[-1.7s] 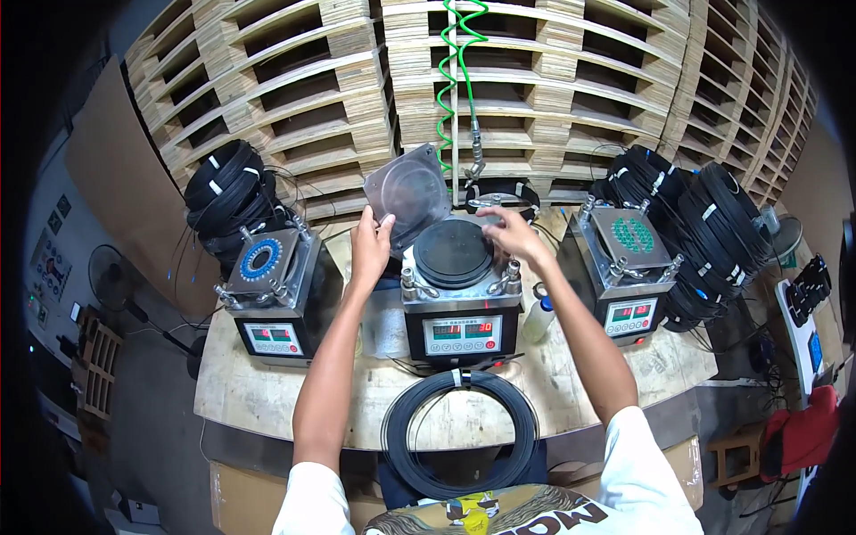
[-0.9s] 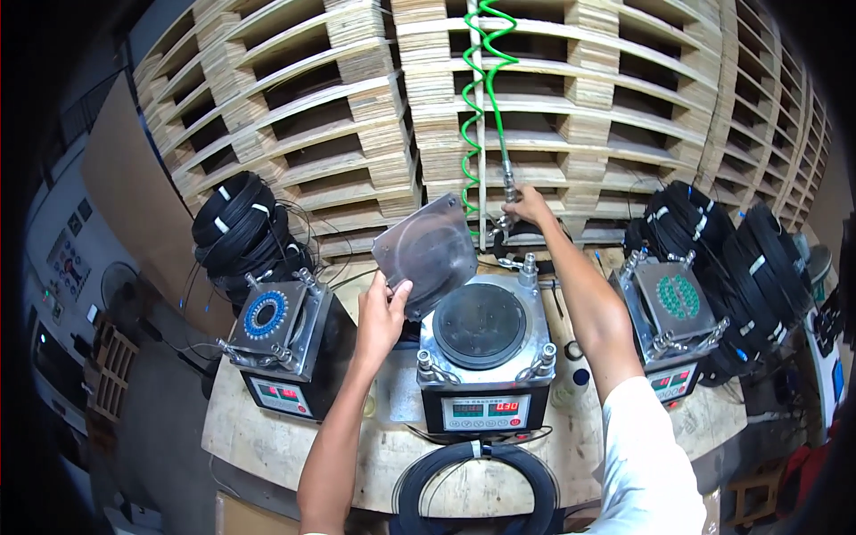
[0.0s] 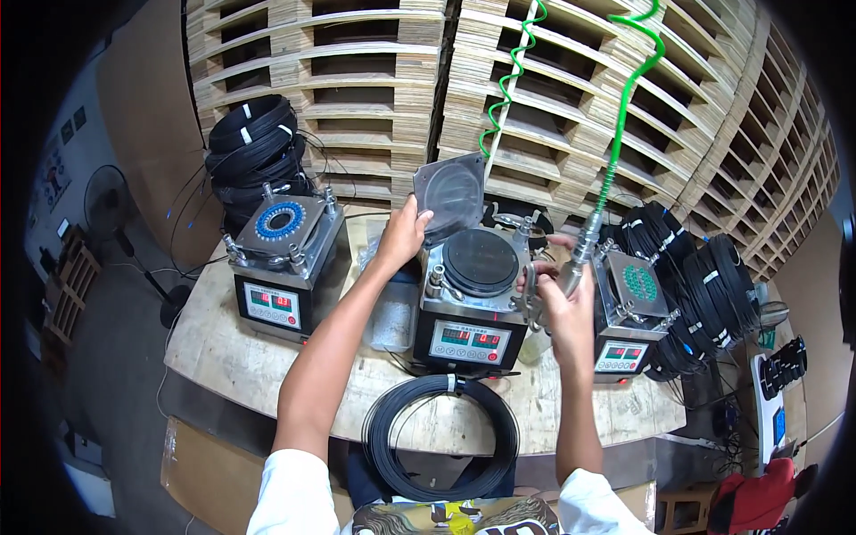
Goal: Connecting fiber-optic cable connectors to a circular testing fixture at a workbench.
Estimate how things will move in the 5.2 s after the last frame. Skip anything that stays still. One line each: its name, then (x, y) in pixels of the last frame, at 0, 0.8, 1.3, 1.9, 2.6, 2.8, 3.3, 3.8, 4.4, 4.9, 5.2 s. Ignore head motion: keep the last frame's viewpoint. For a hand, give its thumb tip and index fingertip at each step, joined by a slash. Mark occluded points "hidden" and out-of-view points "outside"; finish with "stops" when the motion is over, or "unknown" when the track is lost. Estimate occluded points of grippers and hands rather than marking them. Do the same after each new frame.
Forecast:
metal air gun on green hose: (563, 284) (555, 266) (553, 223) (607, 268) (613, 292) (589, 277) (590, 245) (601, 247) (608, 262) (575, 191) (534, 170)
black round rubber pad: (480, 257) (480, 257) (480, 257) (484, 263) (488, 262) (489, 225) (471, 213) (476, 218) (482, 258) stops
left hand: (430, 213)/(419, 205) (428, 216)/(419, 208) (429, 218)/(419, 210) (500, 273)/(495, 257) (491, 259)/(505, 246) (473, 237)/(496, 204) (457, 216)/(463, 191) (469, 218)/(481, 197) (471, 283)/(495, 268) (440, 211)/(430, 209) (420, 215)/(411, 215)
right hand: (542, 279)/(550, 242) (530, 262)/(535, 241) (535, 226)/(535, 212) (580, 272)/(580, 257) (574, 290)/(573, 274) (549, 276)/(549, 260) (553, 244)/(556, 233) (563, 241)/(563, 225) (574, 259)/(577, 242) (543, 192)/(540, 183) (510, 167)/(518, 168)

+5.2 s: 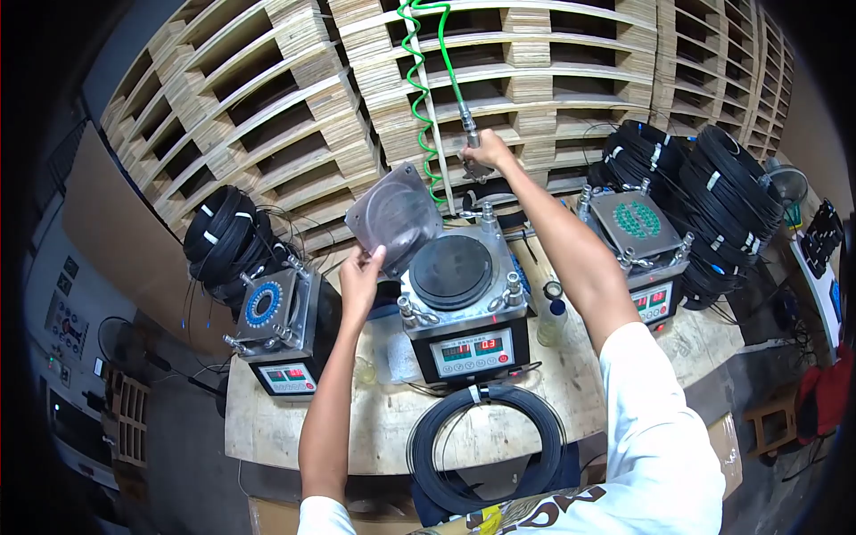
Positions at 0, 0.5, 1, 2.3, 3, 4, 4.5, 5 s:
square metal fixture plate with green connectors: (395, 218) (381, 221) (389, 214) (397, 217) (395, 220) (383, 218) (392, 219) (423, 217)
metal air gun on green hose: (473, 150) (453, 176) stops
small bottle with blue cap: (551, 324) (551, 324) (552, 320) (464, 235) (455, 237) (554, 320) (553, 329) (553, 329)
left hand: (376, 249)/(371, 250) (378, 250)/(376, 264) (381, 246)/(378, 257) (389, 247)/(384, 262) (389, 248)/(383, 264) (375, 244)/(372, 264) (391, 245)/(386, 260) (408, 261)/(397, 235)
right hand: (454, 155)/(463, 152) (498, 191)/(505, 174) (540, 325)/(556, 300) (497, 231)/(477, 211) (486, 235)/(470, 215) (541, 320)/(566, 287) (367, 176)/(382, 181) (445, 185)/(448, 174)

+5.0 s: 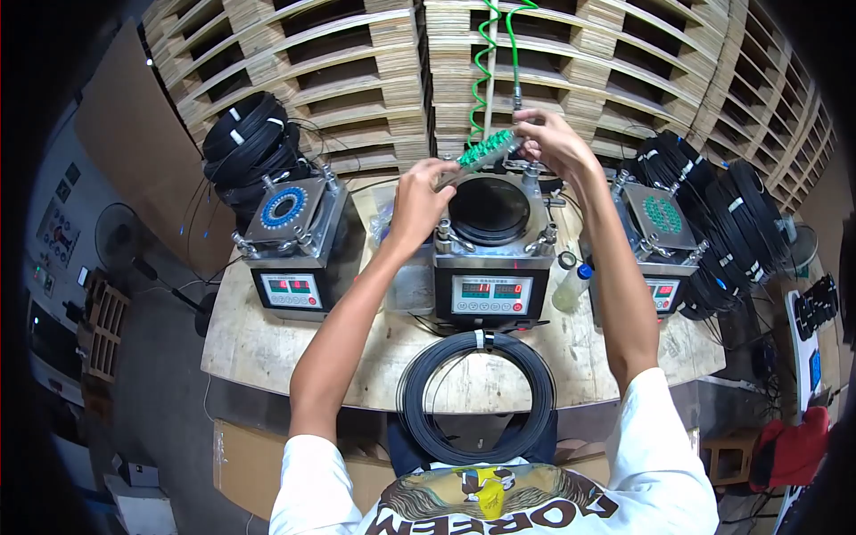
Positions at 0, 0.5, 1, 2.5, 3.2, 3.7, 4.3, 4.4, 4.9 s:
square metal fixture plate with green connectors: (481, 152) (491, 188) (491, 204) (496, 196) stops
coiled black fiber cable with blue connectors: (476, 397) (476, 397) (476, 397) (478, 400) (475, 421) (384, 459) (210, 284) (216, 267) (264, 253)
left hand: (454, 191)/(449, 164) (453, 185)/(440, 164) (455, 200)/(446, 185) (459, 355)/(452, 333) (460, 374)/(451, 354) (353, 377)/(304, 349) (214, 226)/(191, 207) (226, 217)/(206, 197) (274, 218)/(264, 199)
right hand: (508, 130)/(511, 123) (531, 188)/(532, 171) (528, 205)/(530, 194) (495, 344)/(490, 326) (499, 365)/(505, 354) (417, 356)/(409, 331) (256, 173)/(259, 164) (269, 164)/(273, 157) (319, 171)/(323, 164)

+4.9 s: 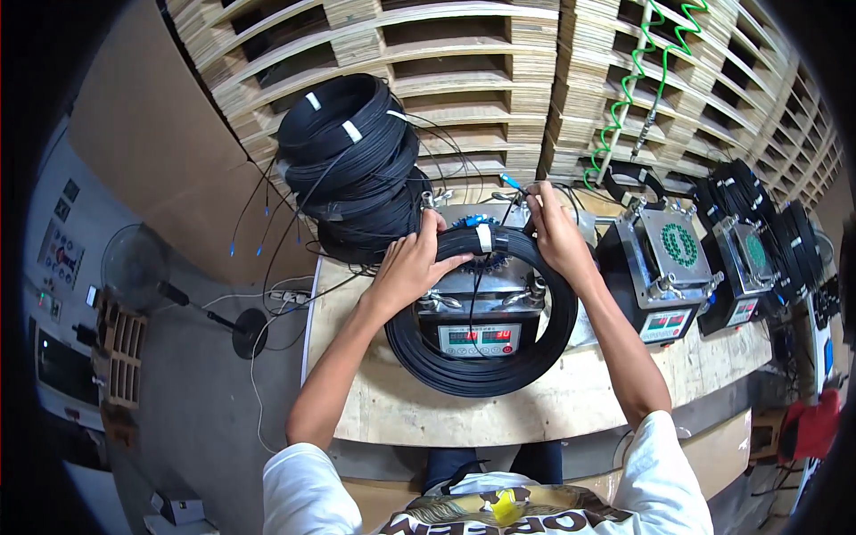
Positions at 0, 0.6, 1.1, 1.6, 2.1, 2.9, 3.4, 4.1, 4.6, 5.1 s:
coiled black fiber cable with blue connectors: (480, 310) (474, 330) (470, 329) (468, 308) (464, 308) (469, 308) (468, 310) (471, 311) (474, 311) (480, 311)
left hand: (466, 258)/(437, 229) (447, 216)/(443, 209) (444, 171)/(439, 163) (450, 200)/(449, 196) (447, 206)/(446, 200) (446, 209)/(444, 205) (458, 210)/(456, 205) (467, 214)/(471, 205) (482, 192)/(475, 202) (459, 195)/(479, 205)
right hand: (529, 203)/(532, 194) (559, 196)/(554, 189) (532, 161)/(531, 152) (495, 195)/(505, 195) (491, 206)/(490, 198) (488, 217)/(492, 204) (491, 212)/(494, 206) (488, 214)/(492, 214) (518, 163)/(507, 168) (499, 175)/(503, 190)

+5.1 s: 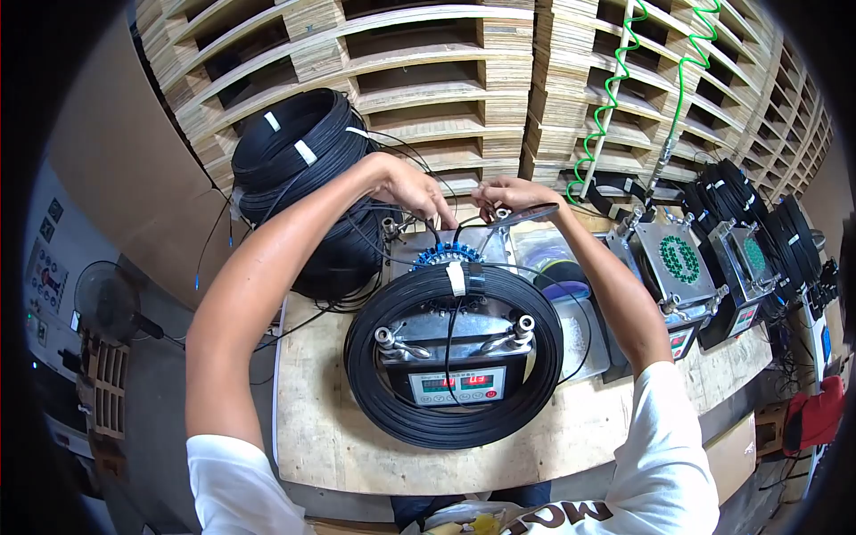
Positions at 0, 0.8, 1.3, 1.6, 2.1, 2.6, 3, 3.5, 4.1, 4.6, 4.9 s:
left hand: (423, 220)/(447, 229) (419, 224)/(448, 231) (422, 208)/(446, 215) (416, 205)/(431, 215) (373, 206)/(379, 206) (358, 207)/(371, 200) (374, 210)/(384, 207) (424, 357)/(410, 335) (384, 356)/(381, 345) (376, 362)/(357, 339) (377, 363)/(368, 344)
right hand: (469, 194)/(474, 210) (500, 192)/(495, 196) (506, 225)/(504, 189) (493, 241)/(500, 189) (494, 237)/(504, 187) (495, 237)/(507, 188) (493, 239)/(506, 190) (537, 234)/(538, 200) (509, 351)/(498, 325) stops

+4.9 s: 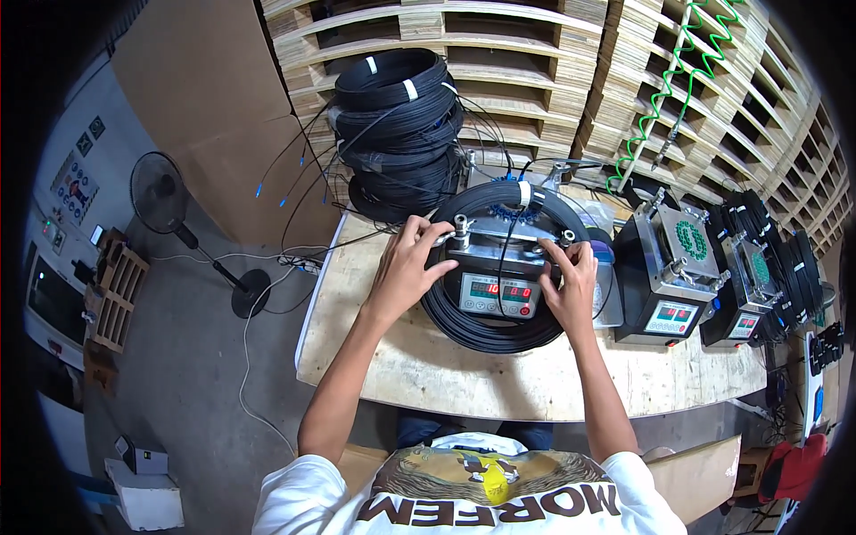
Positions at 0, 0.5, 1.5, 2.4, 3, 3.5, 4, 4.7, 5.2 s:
left hand: (450, 247)/(446, 231) (439, 239)/(432, 241) (435, 237)/(431, 238) (435, 232)/(431, 233) (438, 234)/(433, 236) (497, 293)/(461, 256) (453, 273)/(432, 248) (439, 254)/(436, 251) (426, 234)/(426, 227)
right hand: (547, 271)/(546, 243) (561, 271)/(570, 268) (581, 253)/(586, 256) (524, 302)/(535, 283) (519, 310)/(528, 298) (575, 307)/(590, 297) (590, 298)/(596, 288) (590, 289)/(592, 276) (595, 284)/(590, 269)

